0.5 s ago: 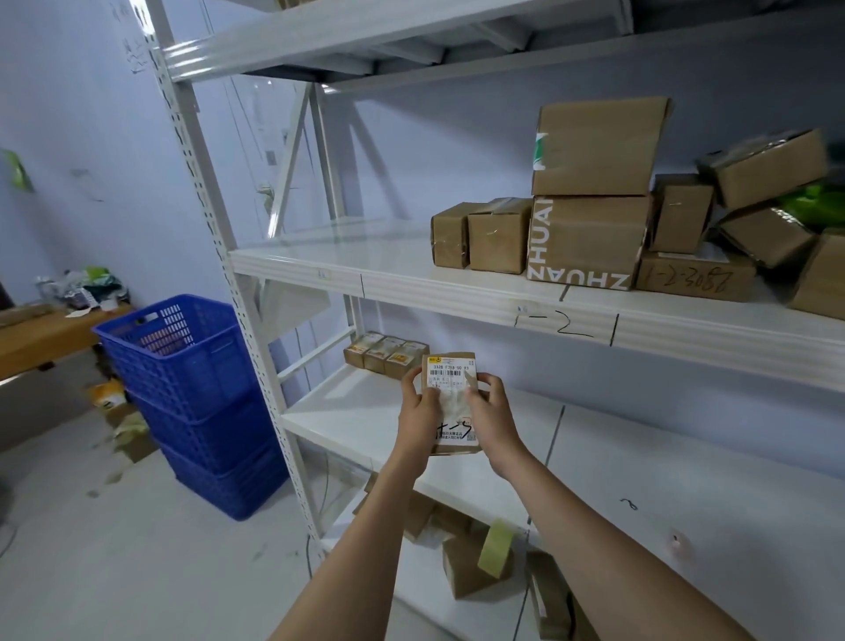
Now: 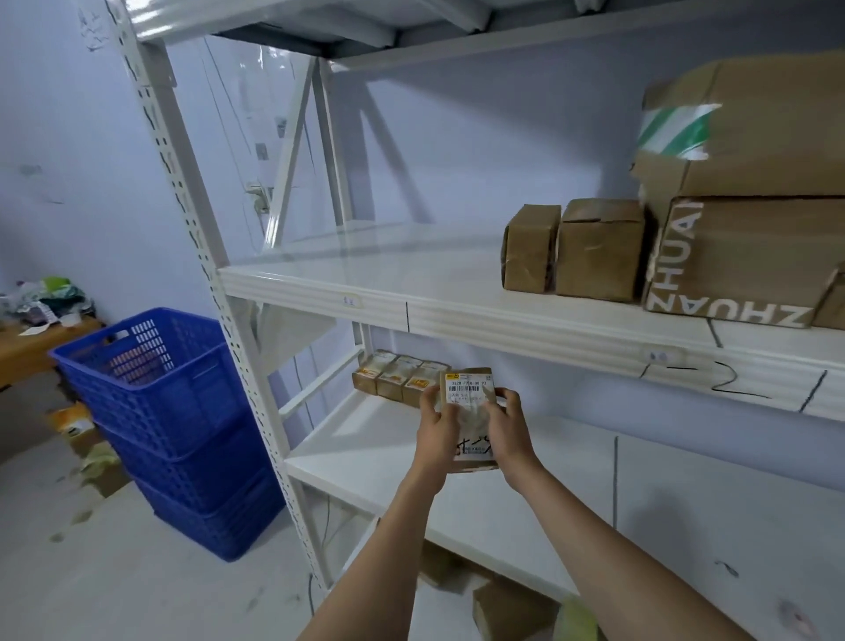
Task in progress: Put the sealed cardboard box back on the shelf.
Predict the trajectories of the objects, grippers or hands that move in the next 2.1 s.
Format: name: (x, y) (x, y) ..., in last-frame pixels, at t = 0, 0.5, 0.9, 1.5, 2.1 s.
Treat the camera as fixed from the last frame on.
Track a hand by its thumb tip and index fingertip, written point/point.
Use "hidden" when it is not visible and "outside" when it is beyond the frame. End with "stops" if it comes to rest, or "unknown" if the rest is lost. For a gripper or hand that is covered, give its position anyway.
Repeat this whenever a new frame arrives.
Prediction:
small sealed cardboard box with white label: (469, 419) (440, 409) (427, 405) (421, 437) (421, 440)
left hand: (449, 403)/(442, 384) (428, 392)/(425, 386) (418, 386)/(416, 378) (407, 424)/(413, 427) (406, 456)/(417, 434)
right hand: (486, 395)/(487, 391) (455, 384)/(458, 390) (443, 383)/(446, 389) (429, 425)/(440, 427) (413, 459)/(433, 439)

